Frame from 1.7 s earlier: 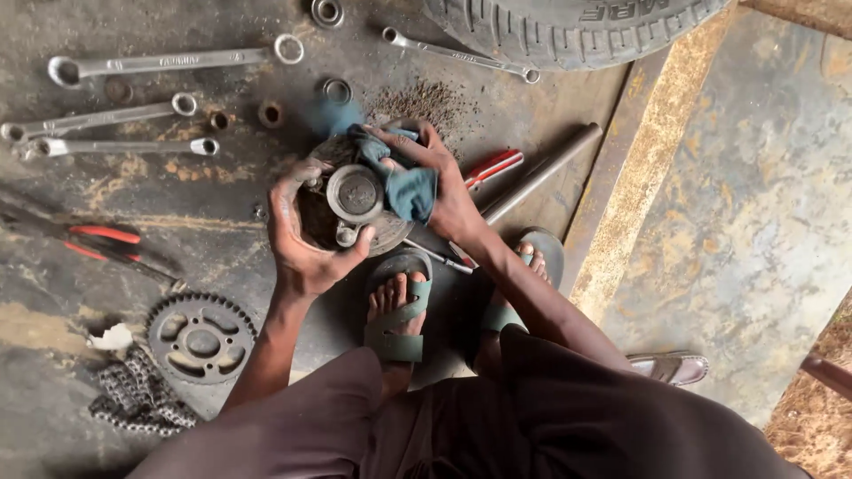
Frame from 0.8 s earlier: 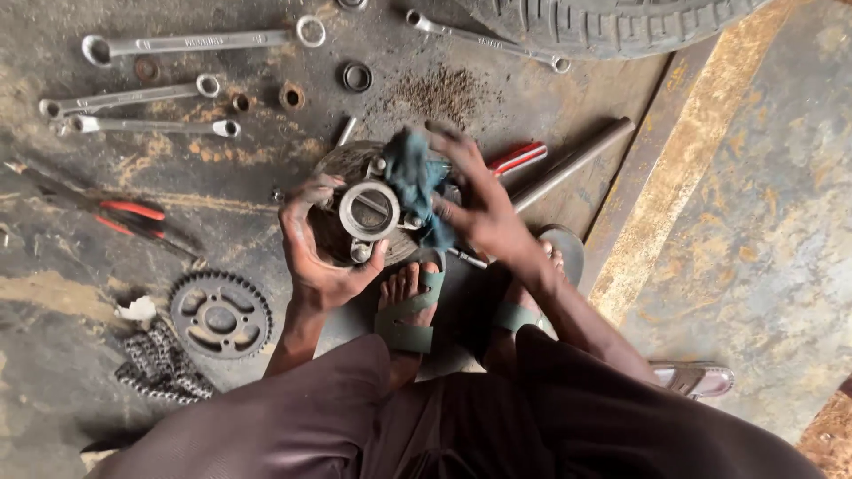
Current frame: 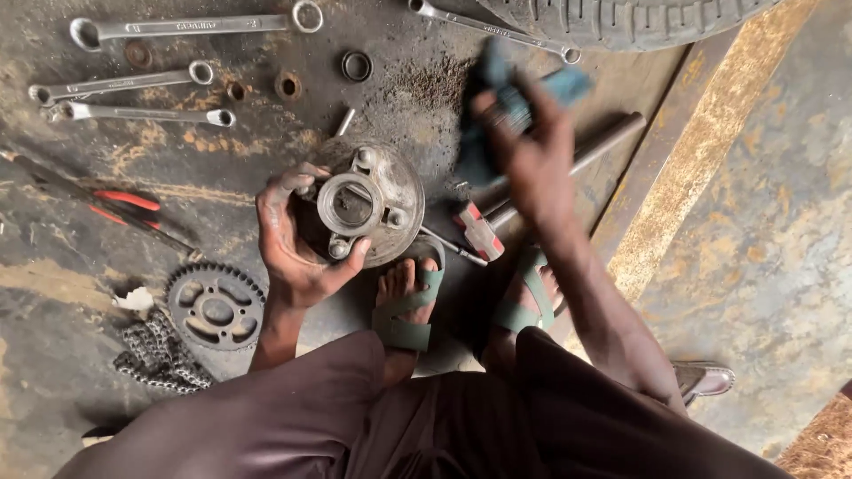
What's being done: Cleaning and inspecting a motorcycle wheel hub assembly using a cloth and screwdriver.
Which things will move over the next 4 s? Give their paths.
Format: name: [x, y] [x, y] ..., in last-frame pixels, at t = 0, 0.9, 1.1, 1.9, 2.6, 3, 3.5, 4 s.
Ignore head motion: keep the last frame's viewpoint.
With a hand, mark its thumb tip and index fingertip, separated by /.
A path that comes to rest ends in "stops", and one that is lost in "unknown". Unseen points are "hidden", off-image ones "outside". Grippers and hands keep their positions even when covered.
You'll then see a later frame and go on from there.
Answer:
round metal wheel hub: [359, 202] [335, 207] [316, 212] [332, 185] [337, 216] [330, 210] [285, 209] [290, 233]
blue-green cloth: [503, 109] [408, 193] [371, 175] [398, 133] [389, 178] [379, 159] [457, 201] [339, 189]
left hand: [367, 241]/[304, 178] [348, 244]/[281, 189] [340, 244]/[271, 202] [270, 248]/[228, 203] [265, 190]/[305, 189] [245, 197]/[287, 191] [189, 214]/[224, 194] [213, 225]/[255, 205]
right hand: [475, 106]/[486, 88] [387, 174]/[379, 128] [402, 245]/[375, 190] [389, 175]/[386, 160] [387, 212]/[373, 185] [378, 207]/[364, 153] [476, 179]/[463, 167] [365, 277]/[334, 246]

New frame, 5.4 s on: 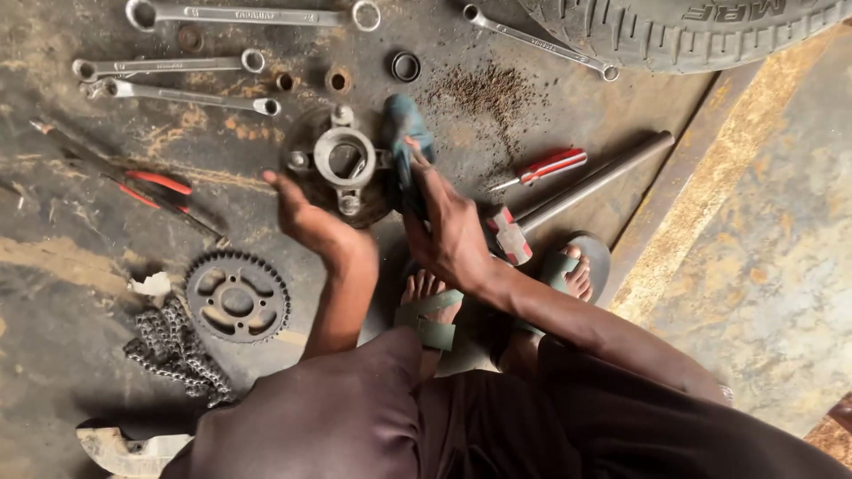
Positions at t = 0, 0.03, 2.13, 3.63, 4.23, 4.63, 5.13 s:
round metal wheel hub: [341, 162] [344, 165] hidden [460, 145] [467, 156] [480, 159] [456, 155]
blue-green cloth: [406, 144] [409, 144] hidden [529, 98] [542, 138] [610, 96] [512, 137]
left hand: [263, 180]/[293, 158] [265, 181]/[295, 159] [626, 191]/[643, 202] [399, 147]/[427, 126] [410, 149]/[429, 130] [416, 150]/[438, 132] [401, 147]/[430, 127]
right hand: [408, 212]/[412, 159] [411, 215]/[414, 159] [676, 136]/[762, 74] [512, 169]/[529, 94] [518, 164]/[539, 115] [597, 104]/[601, 95] [527, 177]/[509, 117]

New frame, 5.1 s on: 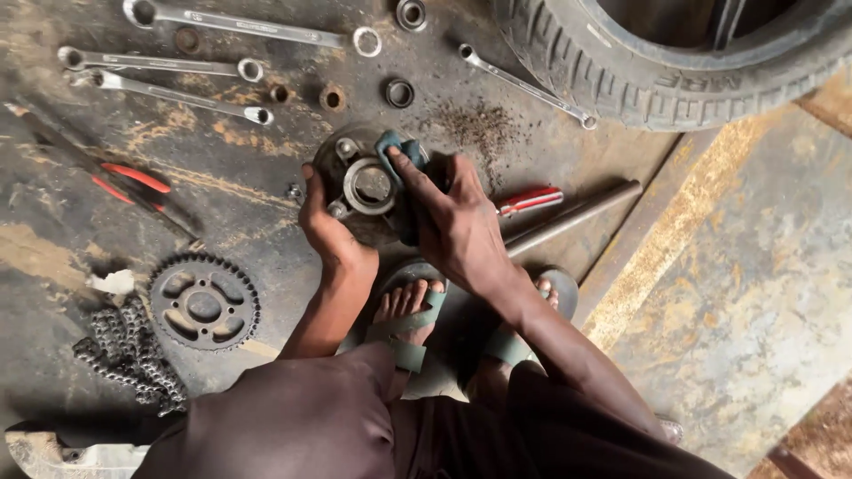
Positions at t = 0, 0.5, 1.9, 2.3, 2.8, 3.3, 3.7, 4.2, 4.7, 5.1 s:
round metal wheel hub: [365, 180] [373, 177] [343, 149] [351, 157] [384, 156] [375, 156] [378, 155] [382, 157] [395, 181] [383, 174]
blue-green cloth: [406, 170] [425, 204] [477, 198] [380, 194] [434, 224] [457, 195] [413, 186] [417, 181] [478, 200] [422, 202]
left hand: [304, 166]/[341, 148] [304, 171]/[338, 171] [293, 140]/[316, 155] [322, 151]/[328, 163] [369, 184]/[358, 189] [366, 166]/[347, 186] [367, 157]/[356, 168] [373, 162]/[366, 182] [373, 176]/[366, 193] [347, 168]/[351, 186]
right hand: [423, 211]/[400, 150] [425, 213]/[421, 180] [482, 196]/[474, 166] [402, 227]/[394, 193] [429, 190]/[431, 168] [489, 171]/[475, 149] [405, 191]/[420, 174] [409, 194]/[423, 182] [494, 176]/[490, 164] [427, 193]/[435, 188]

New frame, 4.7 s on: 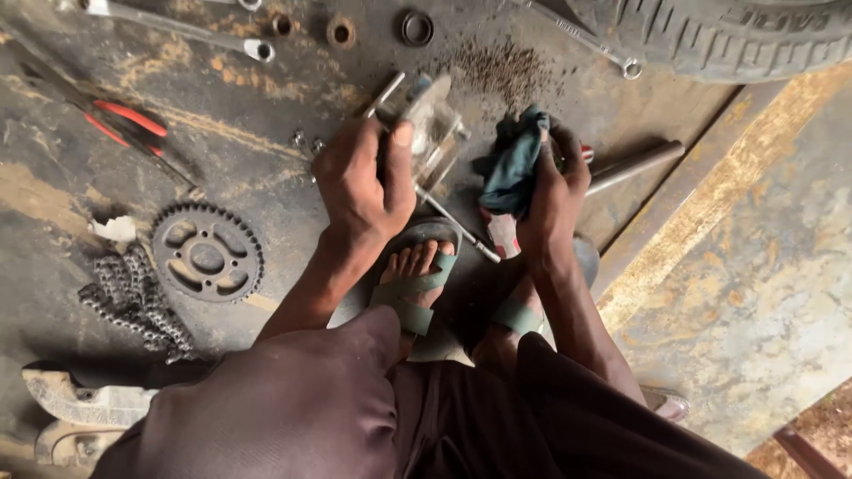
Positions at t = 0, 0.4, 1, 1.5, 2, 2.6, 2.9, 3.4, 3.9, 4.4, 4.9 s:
round metal wheel hub: [426, 133] [412, 125] [407, 142] [421, 182] [421, 180] [430, 212] [443, 203] [452, 207] [426, 218] [434, 212] [431, 230]
blue-green cloth: [514, 162] [452, 161] [483, 77] [449, 139] [445, 175] [525, 119] [476, 189] [492, 168] [450, 217] [540, 170] [457, 223]
left hand: [402, 126]/[392, 146] [372, 115]/[376, 138] [344, 128]/[361, 150] [408, 108]/[392, 140] [415, 120]/[395, 140] [427, 160]/[411, 169] [441, 161]/[416, 167] [443, 172]/[421, 180] [429, 167]/[405, 184] [428, 168]/[408, 170] [444, 189]/[421, 184]
right hand: [535, 136]/[531, 122] [459, 150]/[469, 146] [466, 116]/[474, 74] [508, 150]/[458, 121] [487, 216]/[435, 180] [509, 172]/[492, 150] [460, 199]/[467, 161] [485, 158]/[496, 157] [465, 260]/[448, 210] [539, 203]/[534, 174] [480, 276]/[443, 232]

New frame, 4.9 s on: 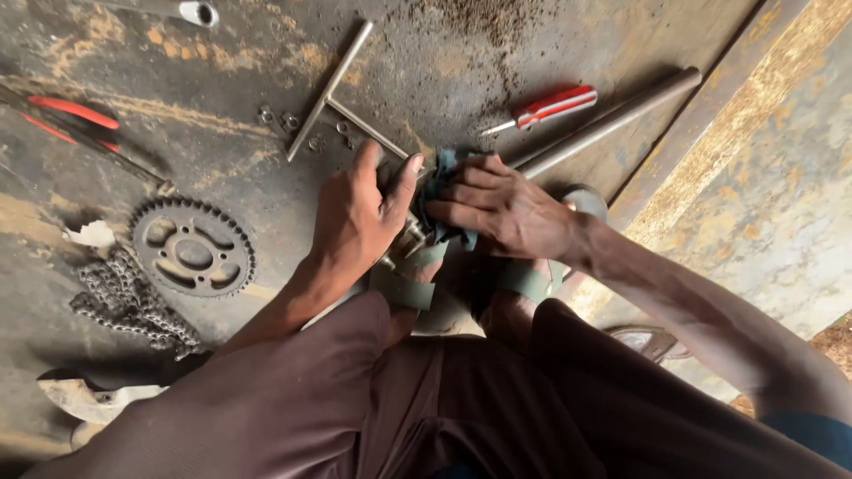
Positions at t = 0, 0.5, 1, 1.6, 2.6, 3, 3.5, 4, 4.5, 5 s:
round metal wheel hub: [410, 213] [400, 177] [401, 192] [388, 164] [401, 150] [395, 152] [401, 157] [394, 163] [390, 169] [387, 165]
blue-green cloth: [446, 196] [500, 139] [443, 185] [415, 154] [498, 117] [435, 139] [434, 118] [419, 120] [406, 99] [431, 115]
left hand: [418, 165]/[394, 161] [397, 153]/[367, 156] [401, 155]/[371, 163] [375, 131]/[349, 140] [380, 128]/[350, 142] [390, 134]/[360, 152] [383, 134]/[358, 152] [378, 134]/[350, 144] [364, 126]/[355, 138] [364, 134]/[352, 148]
right hand: [478, 250]/[431, 208] [505, 161]/[493, 129] [492, 211]/[483, 167] [422, 195]/[415, 146] [470, 136]/[478, 118] [408, 166]/[416, 112] [415, 115]/[421, 119] [444, 156]/[442, 98] [407, 144]/[416, 124] [443, 129]/[448, 141]

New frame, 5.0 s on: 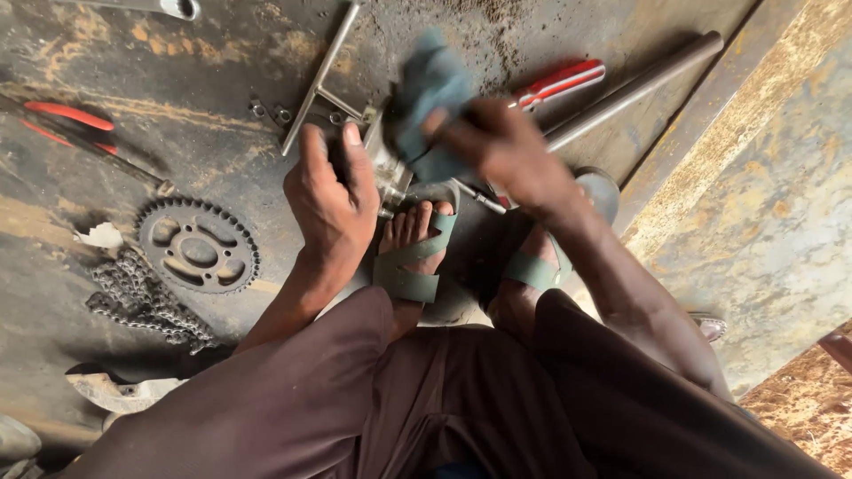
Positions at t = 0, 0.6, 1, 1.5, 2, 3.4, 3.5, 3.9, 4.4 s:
round metal wheel hub: [383, 162] [394, 176] [393, 177] [404, 180] [382, 152] [327, 172] [321, 173] [253, 132] [271, 130]
blue-green cloth: [431, 106] [423, 117] [418, 110] [505, 68] [462, 106] [371, 94] [332, 138] [493, 139] [342, 117]
left hand: [358, 130]/[348, 145] [367, 128]/[351, 151] [366, 129]/[353, 147] [367, 139]/[365, 147] [294, 111]/[317, 112] [231, 128]/[288, 94] [238, 137]/[278, 104] [170, 138]/[216, 96] [209, 139]/[244, 99]
right hand: [443, 121]/[450, 133] [417, 165]/[427, 150] [401, 149]/[428, 143] [482, 89]/[477, 79] [437, 128]/[426, 123] [426, 183]/[408, 133] [424, 205]/[383, 135] [526, 165]/[495, 122] [370, 201]/[327, 133]

